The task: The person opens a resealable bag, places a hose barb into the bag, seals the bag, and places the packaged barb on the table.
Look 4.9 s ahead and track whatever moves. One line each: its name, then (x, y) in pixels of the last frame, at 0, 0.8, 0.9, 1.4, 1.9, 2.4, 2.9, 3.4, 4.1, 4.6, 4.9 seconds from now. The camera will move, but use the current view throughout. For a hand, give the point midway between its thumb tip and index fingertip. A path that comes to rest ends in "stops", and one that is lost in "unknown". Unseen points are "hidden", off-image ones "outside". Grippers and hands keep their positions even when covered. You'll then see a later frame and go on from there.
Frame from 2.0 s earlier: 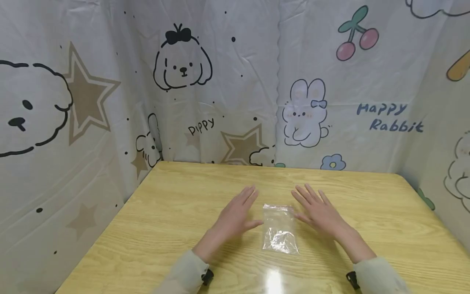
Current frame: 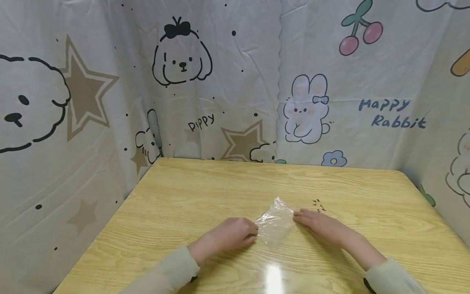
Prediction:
clear resealable plastic bag: (275, 222) (273, 220) (272, 220) (270, 219) (269, 220) (271, 220) (269, 216) (267, 215) (266, 214) stops
left hand: (253, 236) (248, 220) (247, 218) (248, 213) (248, 213) (252, 213) (282, 222) (282, 234) (281, 232) (286, 226) (286, 224)
right hand: (296, 219) (299, 228) (299, 230) (295, 235) (293, 235) (298, 216) (296, 206) (293, 209) (288, 211) stops

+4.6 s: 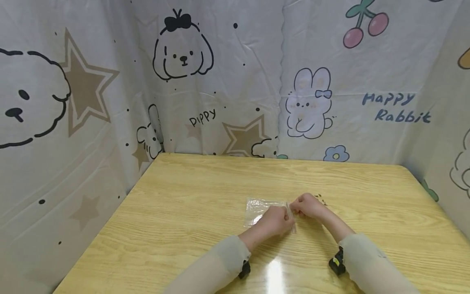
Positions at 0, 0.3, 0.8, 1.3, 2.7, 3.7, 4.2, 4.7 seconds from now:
clear resealable plastic bag: (265, 210) (265, 210) (264, 210) (263, 210) (263, 210) (278, 212) (278, 214) (275, 217)
left hand: (287, 221) (287, 219) (285, 219) (282, 217) (283, 216) (274, 213) (267, 208) (265, 209)

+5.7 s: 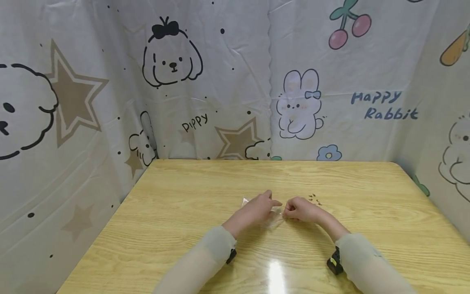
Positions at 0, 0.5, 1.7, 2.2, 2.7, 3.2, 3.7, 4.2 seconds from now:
left hand: (276, 207) (271, 206) (275, 216) stops
right hand: (283, 214) (283, 213) (283, 213) (283, 212) (285, 213) (286, 207) (303, 203) (314, 207)

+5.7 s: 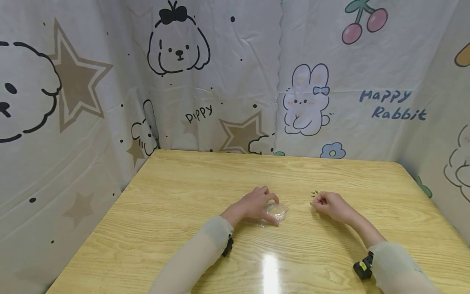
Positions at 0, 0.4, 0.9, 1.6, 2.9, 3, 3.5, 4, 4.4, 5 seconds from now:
small dark hose barb: (311, 203) (305, 201) (293, 202) (282, 211) stops
small dark hose barb: hidden hidden hidden hidden hidden (312, 204) (310, 203) (307, 203) (306, 201) (297, 199)
right hand: (311, 203) (305, 200) (293, 201) (282, 209) (308, 200) (310, 200) (309, 203) (306, 202) (305, 200) (298, 199)

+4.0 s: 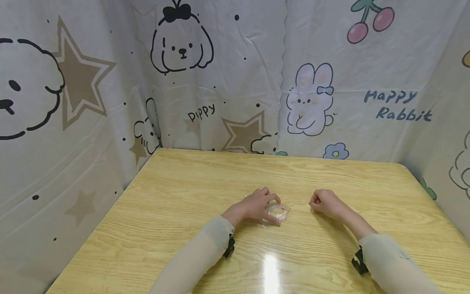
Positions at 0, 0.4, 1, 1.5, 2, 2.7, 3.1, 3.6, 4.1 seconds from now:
small dark hose barb: (310, 203) (309, 202) (300, 200) (288, 204) (283, 210) hidden hidden hidden hidden
right hand: (309, 203) (308, 201) (300, 200) (289, 204) (283, 208) (294, 203) (307, 202) (317, 203) (316, 205)

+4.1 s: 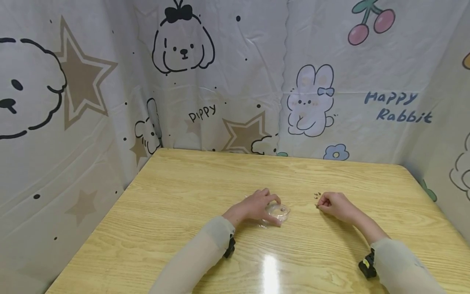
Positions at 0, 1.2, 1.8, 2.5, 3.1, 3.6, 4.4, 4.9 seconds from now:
small dark hose barb: (317, 207) (312, 204) (301, 203) (283, 209) hidden hidden hidden hidden
right hand: (316, 205) (312, 204) (301, 203) (284, 208) (286, 205) (303, 201) (313, 203) (311, 204)

